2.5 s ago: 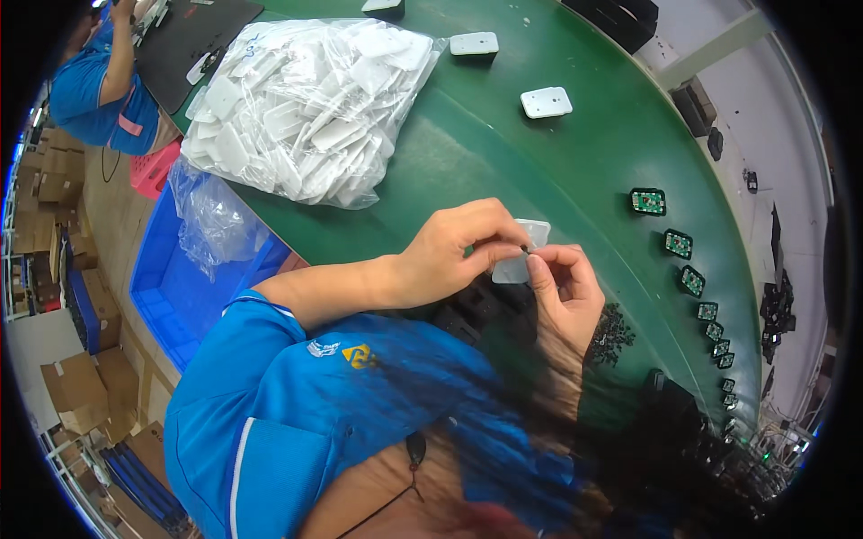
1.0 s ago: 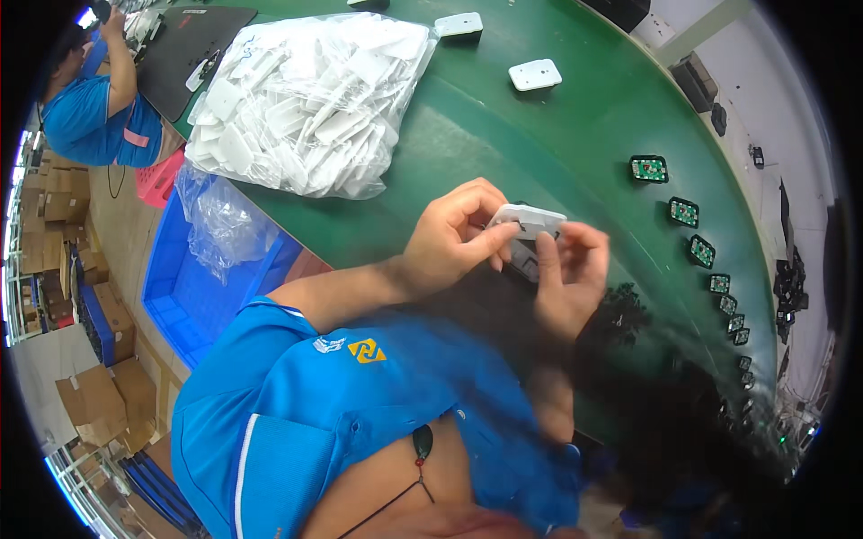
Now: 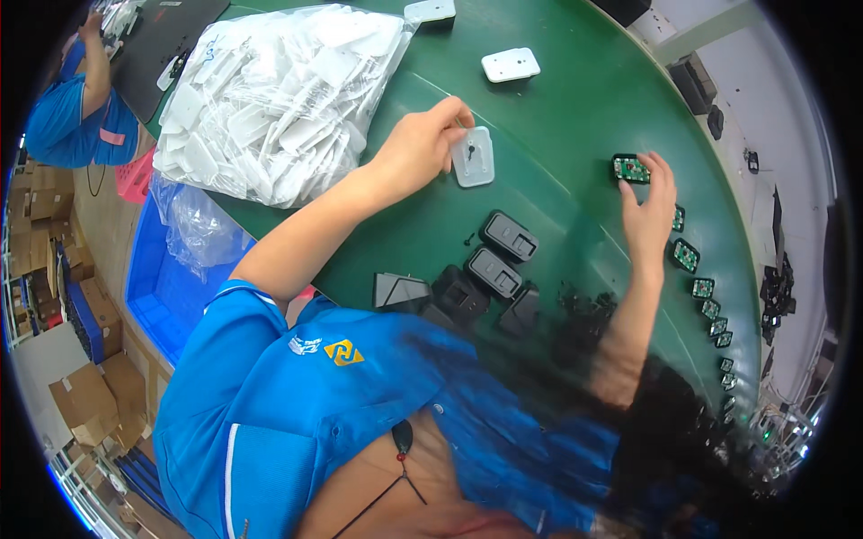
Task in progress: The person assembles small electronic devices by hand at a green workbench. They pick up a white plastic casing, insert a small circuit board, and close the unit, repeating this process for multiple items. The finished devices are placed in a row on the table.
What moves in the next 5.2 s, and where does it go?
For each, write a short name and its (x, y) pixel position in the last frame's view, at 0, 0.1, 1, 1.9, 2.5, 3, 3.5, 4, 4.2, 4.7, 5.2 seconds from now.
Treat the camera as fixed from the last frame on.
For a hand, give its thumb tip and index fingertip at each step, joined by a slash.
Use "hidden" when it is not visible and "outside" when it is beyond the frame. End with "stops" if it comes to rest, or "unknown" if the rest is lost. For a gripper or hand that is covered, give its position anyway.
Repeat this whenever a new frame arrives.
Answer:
white plastic cover: (473, 156) (472, 164) (483, 181) (538, 138) (564, 118) (531, 108) stops
white plastic cover: hidden hidden hidden hidden hidden hidden hidden (260, 106) (268, 126) (446, 209) (538, 271)
black housing with circuit board: (632, 168) (632, 171) (574, 208) (488, 181) (559, 133) (530, 105) stops
small black pin: (472, 150) (472, 158) (491, 180) hidden hidden hidden hidden hidden hidden hidden hidden
left hand: (462, 136)/(470, 133) (466, 135)/(474, 131) (460, 183)/(483, 159) (451, 194)/(478, 163) (556, 111)/(546, 114) (499, 197)/(503, 164) (295, 130)/(286, 118) (241, 130)/(247, 113) (248, 129)/(267, 114) (435, 202)/(444, 189) (531, 267)/(554, 259)
right hand: (623, 181)/(640, 158) (631, 189)/(644, 160) (582, 235)/(595, 207) (507, 196)/(497, 166) (642, 285)/(649, 276) (613, 295)/(618, 294) (620, 286)/(624, 287) (631, 290)/(632, 290) (625, 291)/(628, 291) (617, 299)/(617, 296) (600, 292)/(612, 287)

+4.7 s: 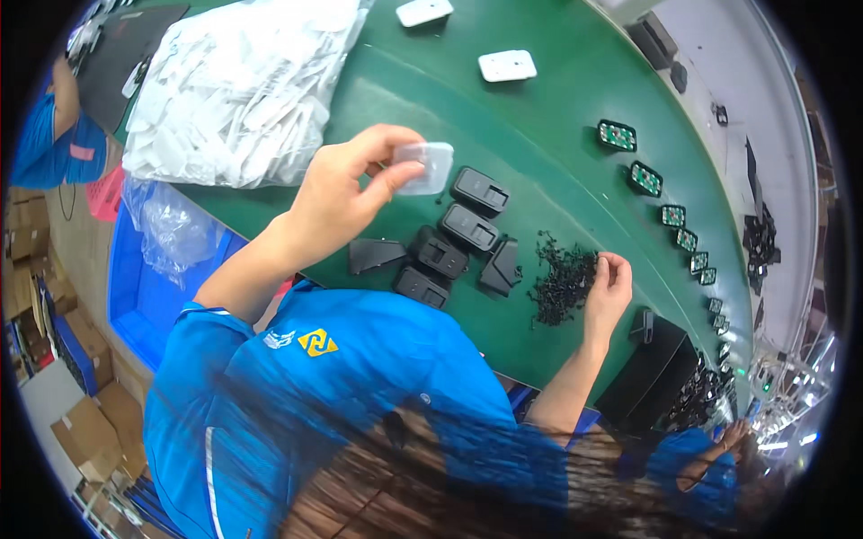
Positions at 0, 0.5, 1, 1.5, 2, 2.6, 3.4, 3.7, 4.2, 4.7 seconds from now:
white plastic cover: (423, 168) (523, 227) (509, 245) (507, 189) (497, 186) (499, 203) (448, 140) (453, 124) (461, 129) hidden
black housing with circuit board: (616, 135) (616, 135) (616, 135) (616, 135) (616, 135) (616, 135) (590, 143) (566, 193) (505, 144) (441, 122)
small black pin: hidden (579, 242) (544, 223) (497, 199) (490, 193) (489, 201) (446, 134) (456, 119) hidden hidden
left hand: (411, 163)/(419, 148) (516, 224)/(539, 213) (511, 224)/(520, 216) (486, 195)/(488, 195) (485, 205)/(486, 198) (468, 194)/(478, 195) (446, 147)/(444, 114) (429, 158)/(438, 121) (440, 139)/(474, 108) (406, 143)/(449, 115)
right hand: (604, 259)/(603, 256) (588, 247)/(600, 241) (530, 227)/(539, 223) (503, 212)/(516, 212) (493, 204)/(506, 206) (495, 205)/(510, 194) (591, 147)/(605, 135) (570, 203)/(585, 182) (522, 166)/(530, 131) (472, 139)/(464, 106)

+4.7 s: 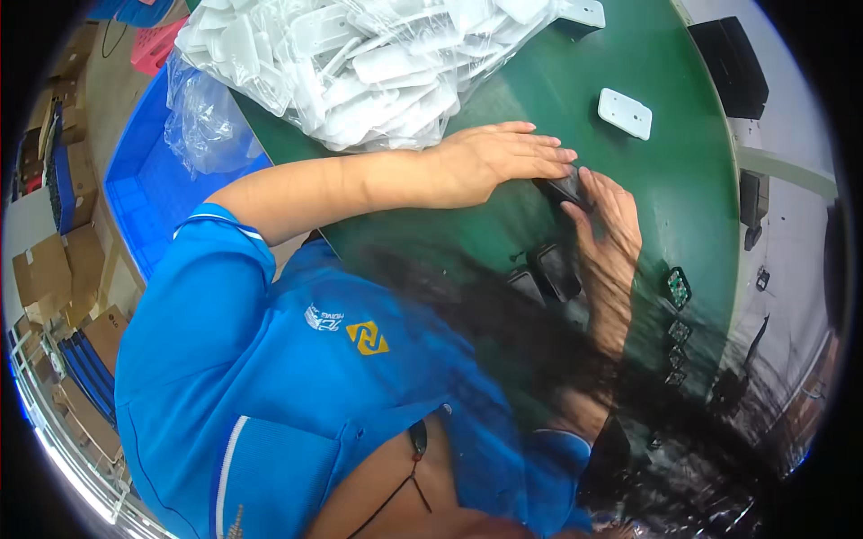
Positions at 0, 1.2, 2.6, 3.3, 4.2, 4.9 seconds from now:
black housing with circuit board: (564, 189) (587, 193) (675, 205) (681, 193) stops
left hand: (506, 168)/(566, 172) (548, 177)/(573, 152) (668, 164)/(650, 159) (712, 126)/(707, 86) (395, 75)/(409, 74) (549, 298)/(566, 288)
right hand: (570, 205)/(584, 173) (581, 182)/(589, 149) (695, 327)/(698, 312) (573, 314)/(580, 310) (598, 332)/(622, 321) (572, 315)/(583, 316)

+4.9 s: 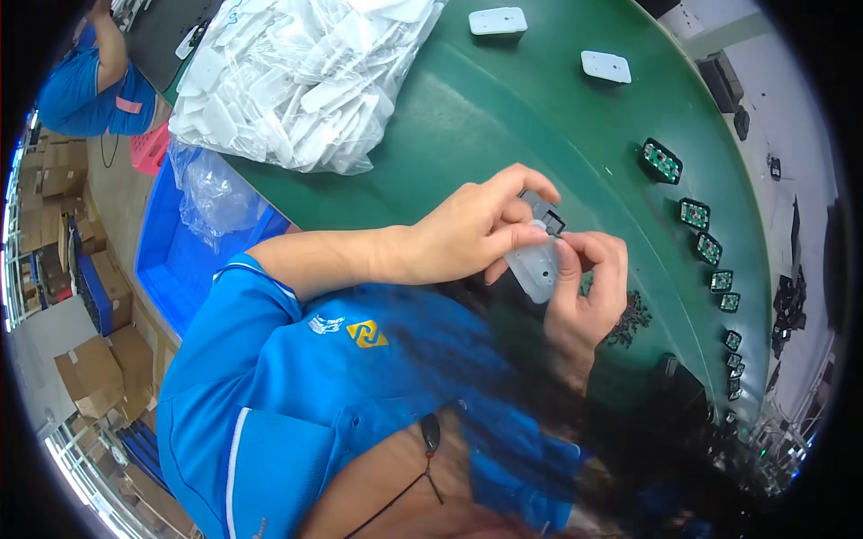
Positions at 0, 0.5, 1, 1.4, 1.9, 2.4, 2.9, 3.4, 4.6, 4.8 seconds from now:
white plastic cover: (535, 265) (552, 249) (557, 212) (564, 210) (563, 216) (545, 223) (543, 181) (509, 154) hidden hidden
black housing with circuit board: (661, 160) (661, 160) (661, 160) (661, 160) (661, 160) (661, 160) (661, 160) (651, 137) (527, 151) (511, 142)
small black pin: hidden hidden (567, 224) (546, 219) (543, 202) (540, 186) (537, 170) (513, 142) hidden hidden
left hand: (530, 233)/(546, 219) (550, 228)/(554, 191) (522, 209)/(534, 202) (522, 216)/(540, 207) (536, 225)/(551, 208) (529, 232)/(534, 219) (511, 158)/(523, 149) (511, 138)/(517, 120) (482, 151)/(528, 137) (481, 160)/(521, 142)
right hand: (561, 241)/(572, 238) (568, 237)/(576, 230) (568, 233)/(579, 232) (546, 230)/(560, 235) (547, 226)/(559, 230) (537, 236)/(563, 223) (561, 192)/(579, 183) (648, 149)/(666, 134) (548, 174)/(551, 138) (552, 178)/(541, 142)

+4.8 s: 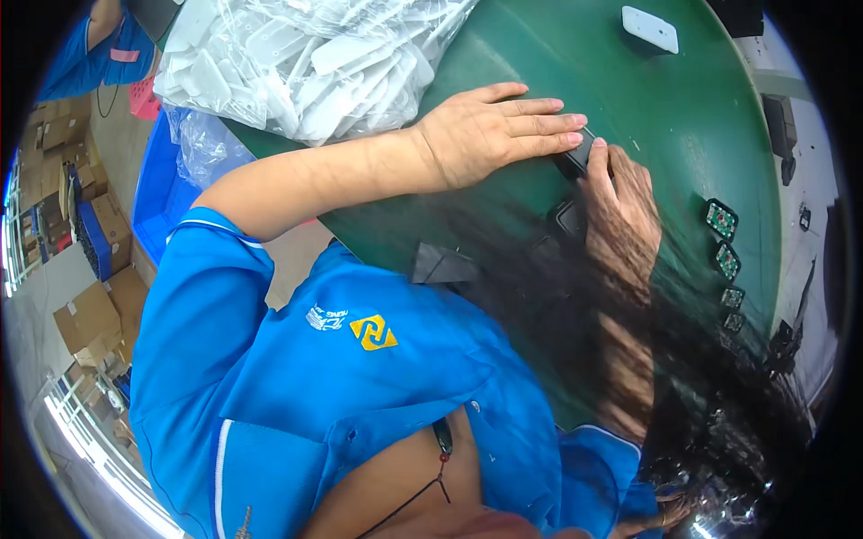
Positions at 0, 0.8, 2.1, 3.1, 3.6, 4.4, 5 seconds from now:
white plastic cover: hidden hidden hidden (673, 112) (638, 245) (541, 158) (534, 163)
black housing with circuit board: (577, 152) (603, 163) (604, 170) (665, 127) (662, 226) (572, 116) (524, 97)
left hand: (531, 154)/(583, 146) (558, 147)/(594, 125) (573, 155)/(603, 136) (668, 100)/(652, 100) (627, 204)/(659, 180) (539, 107)/(555, 79) (482, 68)/(517, 75)
right hand: (605, 194)/(606, 154) (606, 167)/(616, 133) (616, 179)/(627, 148) (621, 336)/(646, 330) (659, 261)/(683, 216) (592, 173)/(615, 135) (548, 167)/(562, 159)

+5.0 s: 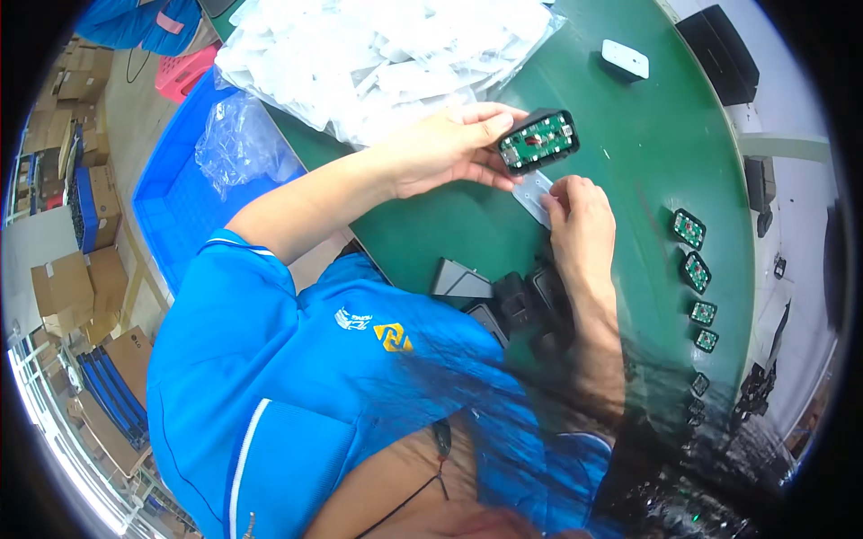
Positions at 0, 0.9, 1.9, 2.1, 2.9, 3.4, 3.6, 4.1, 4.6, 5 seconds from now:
white plastic cover: (537, 197) (551, 197) (551, 195) (554, 220) (578, 215) (584, 220) (585, 228) (579, 228) (574, 236) (558, 160)
black housing with circuit board: (538, 141) (478, 242) stops
black housing with circuit board: (688, 228) (688, 228) (688, 228) (688, 228) (688, 228) (688, 228) (688, 228) (688, 228) (688, 228) (673, 181)
small black pin: hidden hidden hidden hidden (595, 240) (572, 220) (571, 228) (570, 225) (563, 179) (558, 153)
left hand: (509, 115)/(531, 123) (527, 194)/(548, 181) (545, 154)/(554, 150) (557, 178)/(560, 175) (552, 206)/(559, 192) (557, 221)/(561, 216) (557, 232)/(561, 225) (561, 222)/(558, 215) (559, 226)/(562, 222) (553, 130)/(561, 131)
right hand: (546, 201)/(558, 195) (551, 208)/(556, 204) (602, 196)/(603, 204) (599, 214)/(598, 221) (592, 248)/(599, 251) (572, 230)/(578, 241) (570, 232)/(575, 247) (575, 240)/(602, 236) (570, 236)/(591, 248) (637, 187)/(659, 178)

